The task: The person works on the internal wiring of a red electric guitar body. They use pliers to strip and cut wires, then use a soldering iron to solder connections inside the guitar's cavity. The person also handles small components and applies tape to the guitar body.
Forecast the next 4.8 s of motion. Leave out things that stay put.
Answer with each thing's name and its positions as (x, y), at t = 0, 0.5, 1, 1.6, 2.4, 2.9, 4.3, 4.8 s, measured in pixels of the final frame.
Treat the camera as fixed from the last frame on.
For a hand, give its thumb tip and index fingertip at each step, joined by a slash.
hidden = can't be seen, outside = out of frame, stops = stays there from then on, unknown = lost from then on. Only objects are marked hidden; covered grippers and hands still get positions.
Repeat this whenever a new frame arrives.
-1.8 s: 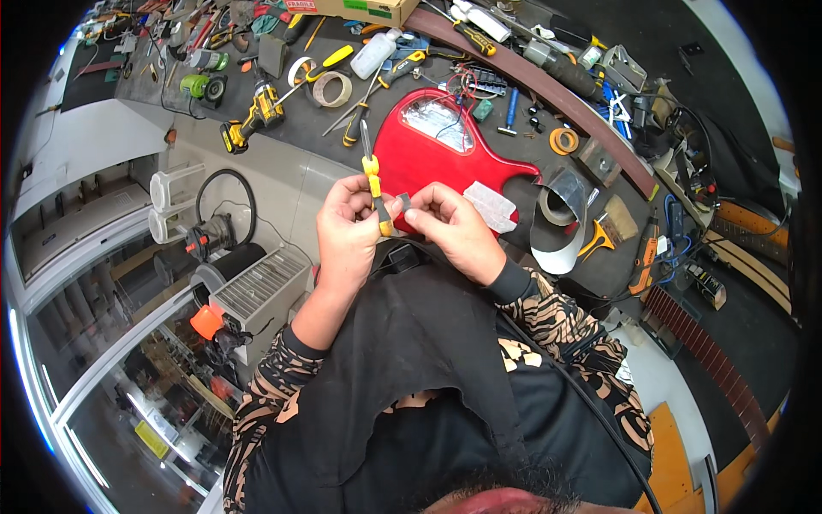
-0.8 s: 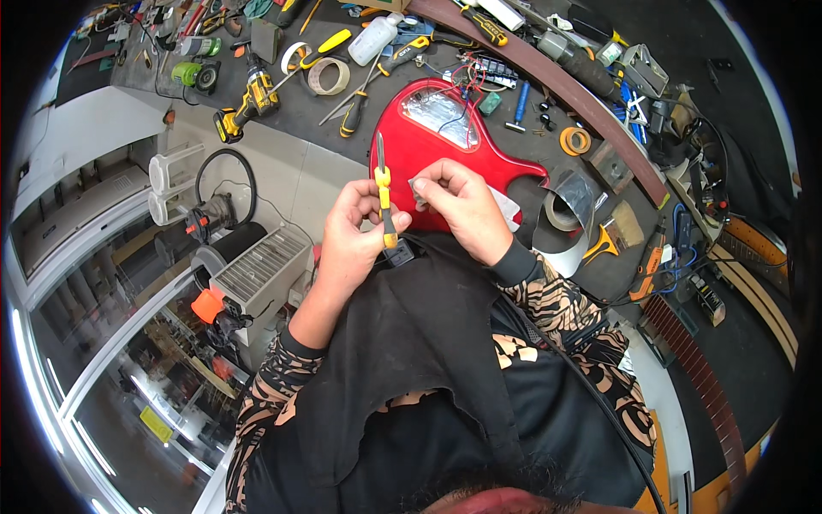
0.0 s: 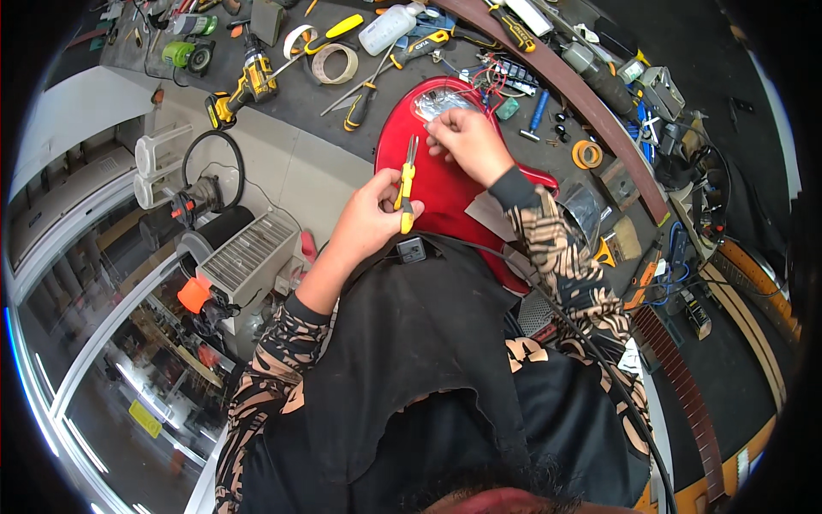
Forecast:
yellow-handled scissors: (407, 184) (398, 171) (395, 175) (410, 162) stops
left hand: (422, 207)/(408, 190) (412, 189)/(401, 176) (408, 193)/(398, 183) (423, 183)/(415, 170) (430, 185)/(424, 171) (431, 184)/(424, 175) (426, 188)/(418, 174) (422, 190)/(415, 174)
right hand: (429, 125)/(430, 134) (432, 114)/(438, 117) (429, 110)/(435, 115) (428, 115)/(432, 124) (422, 123)/(425, 133) (421, 123)/(421, 134) stops

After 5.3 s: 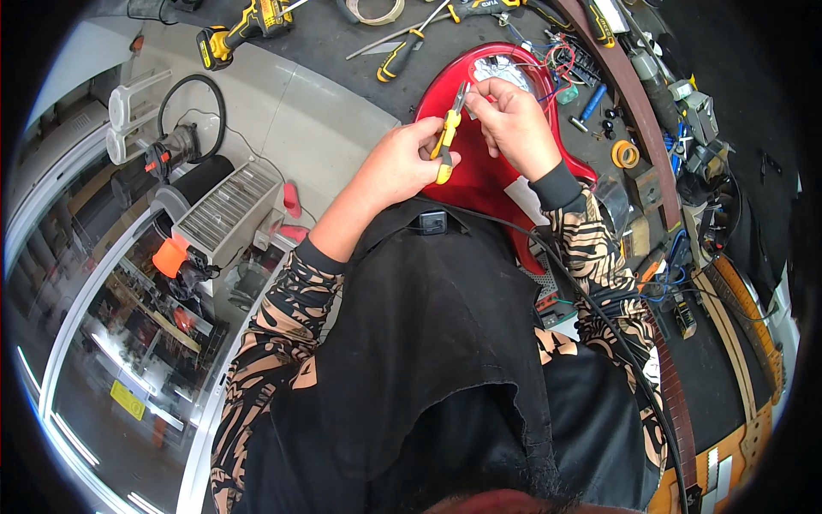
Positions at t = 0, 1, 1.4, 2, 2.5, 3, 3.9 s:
yellow-handled scissors: (450, 130) (340, 30) (349, 31) stops
small piece of silver foil tape: (469, 104) (483, 75) stops
left hand: (458, 161)/(448, 141) (367, 40)/(339, 26) (373, 39)/(340, 23) (374, 38)/(340, 23) (372, 37)/(339, 21) (373, 37)/(340, 22) (360, 41)/(339, 19)
right hand: (466, 94)/(465, 102) (490, 71)/(494, 75) (489, 77)/(493, 73) (491, 75)/(491, 74) (484, 75)/(486, 64) (490, 79)/(489, 69) (486, 76)/(503, 78)

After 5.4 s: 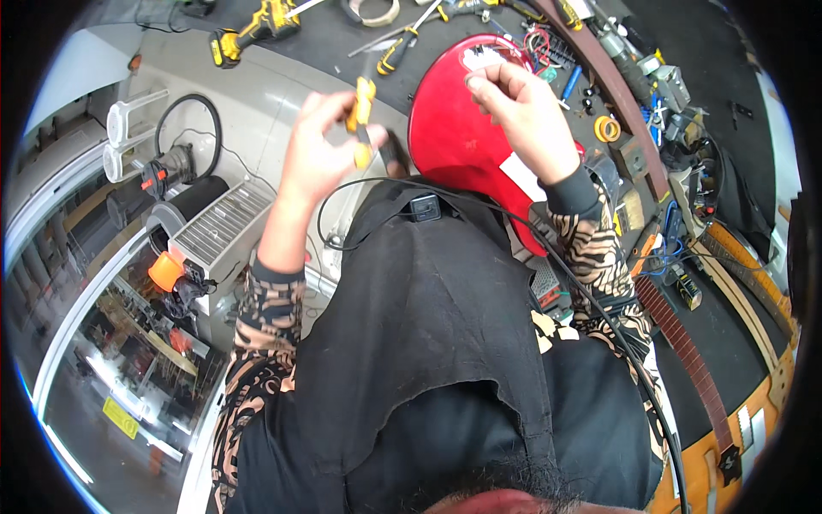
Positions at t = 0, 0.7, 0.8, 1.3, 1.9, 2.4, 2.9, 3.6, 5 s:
yellow-handled scissors: (362, 103) (328, 214) (324, 224) (330, 239) (276, 211) (333, 67) (331, 18) stops
small piece of silver foil tape: (471, 80) (348, 184) (341, 193) (346, 213) (361, 211) (482, 173) (483, 68) (472, 71) (474, 71)
left hand: (376, 131)/(362, 99) (338, 255)/(320, 206) (334, 266)/(319, 217) (339, 281)/(327, 232) (297, 248)/(282, 209) (340, 88)/(322, 77) (340, 34)/(324, 24) stops
right hand: (472, 83)/(470, 89) (346, 188)/(354, 171) (339, 201)/(348, 184) (344, 219)/(350, 199) (367, 219)/(365, 199) (482, 165)/(473, 164) (490, 71)/(492, 65) (477, 71)/(482, 64) (479, 72)/(479, 67)

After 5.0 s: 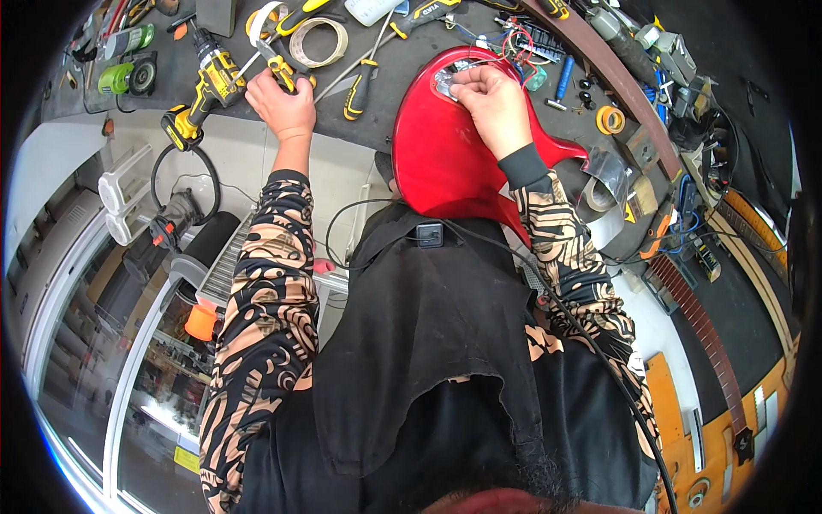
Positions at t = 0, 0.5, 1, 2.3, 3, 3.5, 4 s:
yellow-handled scissors: (279, 67) (271, 99) (383, 284) (377, 340) (370, 333) (322, 274) (276, 60)
small piece of silver foil tape: (450, 87) (512, 118) (454, 238) (398, 330) (394, 323) (400, 306) (478, 144)
left hand: (298, 77)/(273, 68) (303, 108)/(281, 100) (391, 307)/(378, 270) (383, 358)/(375, 323) (373, 351)/(369, 316) (332, 297)/(317, 253) (292, 75)/(273, 72)
right hand: (455, 87)/(455, 80) (511, 118)/(506, 102) (472, 246)/(445, 224) (412, 333)/(383, 323) (412, 325)/(378, 316) (416, 315)/(388, 298) (481, 149)/(477, 132)

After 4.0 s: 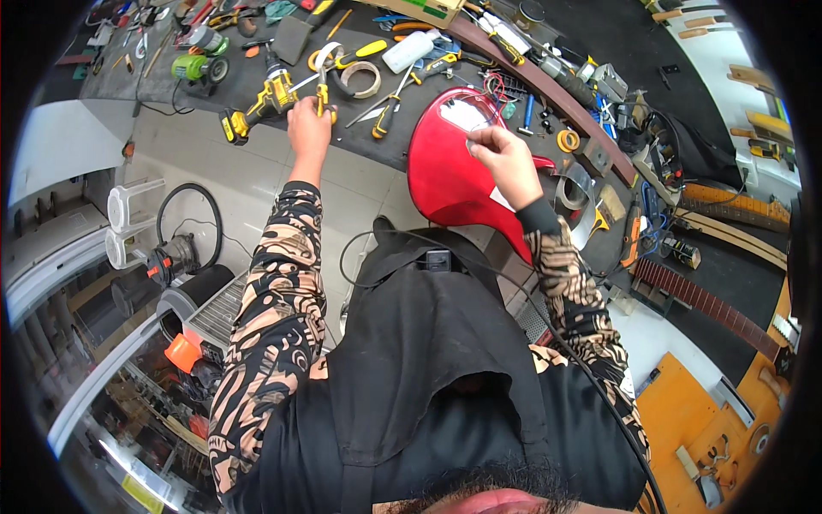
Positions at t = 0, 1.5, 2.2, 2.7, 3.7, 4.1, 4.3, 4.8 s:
small piece of silver foil tape: (471, 145) (443, 118) (470, 125) (473, 149) (390, 355) (411, 362) (414, 356) (407, 352)
left hand: (332, 109)/(317, 104) (329, 115)/(308, 103) (333, 122)/(325, 128) (379, 131)/(371, 120) (386, 351)/(374, 354) (405, 367)/(399, 362) (406, 363)/(404, 356) (401, 358)/(398, 351)
right hand: (474, 147)/(470, 138) (450, 117)/(450, 110) (472, 121)/(472, 113) (486, 153)/(478, 140) (404, 349)/(407, 372) (424, 351)/(425, 368) (427, 344)/(428, 359) (420, 341)/(422, 365)

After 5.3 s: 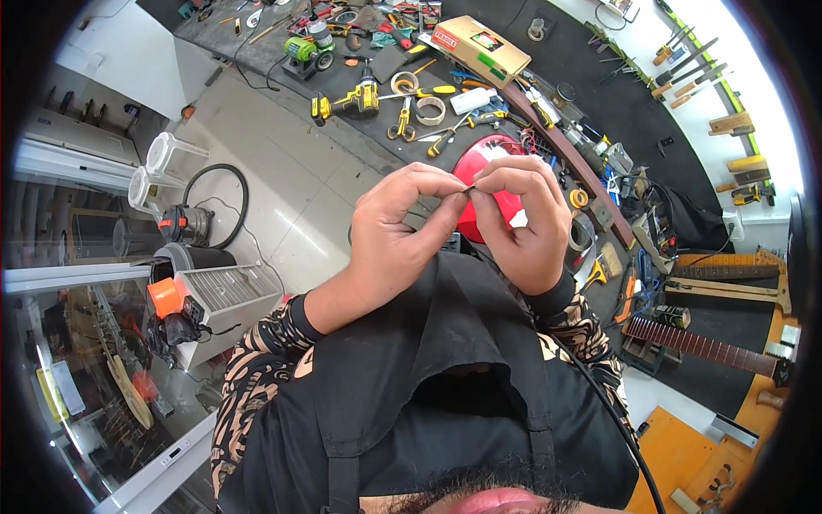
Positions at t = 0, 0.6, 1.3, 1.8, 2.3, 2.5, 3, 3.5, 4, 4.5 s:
small piece of silver foil tape: (469, 191) (473, 209) (482, 189) (488, 181) (511, 174) (509, 163) (499, 161) (495, 158) (485, 164) (485, 167)
white tape backing scrap: hidden hidden (448, 188) (423, 169) hidden hidden hidden hidden hidden hidden
left hand: (457, 201)/(457, 188) (465, 209)/(473, 190) (437, 190)/(432, 187) (418, 160)/(425, 156) (447, 86)/(465, 74) (495, 146)/(495, 140) (496, 155)/(492, 157) (493, 151)/(488, 152) (479, 144)/(478, 145) (474, 151)/(473, 146)
right hand: (477, 195)/(487, 183) (478, 209)/(483, 198) (491, 181)/(485, 181) (502, 176)/(492, 176) (520, 177)/(512, 178) (517, 167)/(510, 168) (509, 167)/(504, 167) (503, 161)/(500, 167) (496, 166)/(496, 173) (492, 167)/(492, 174)

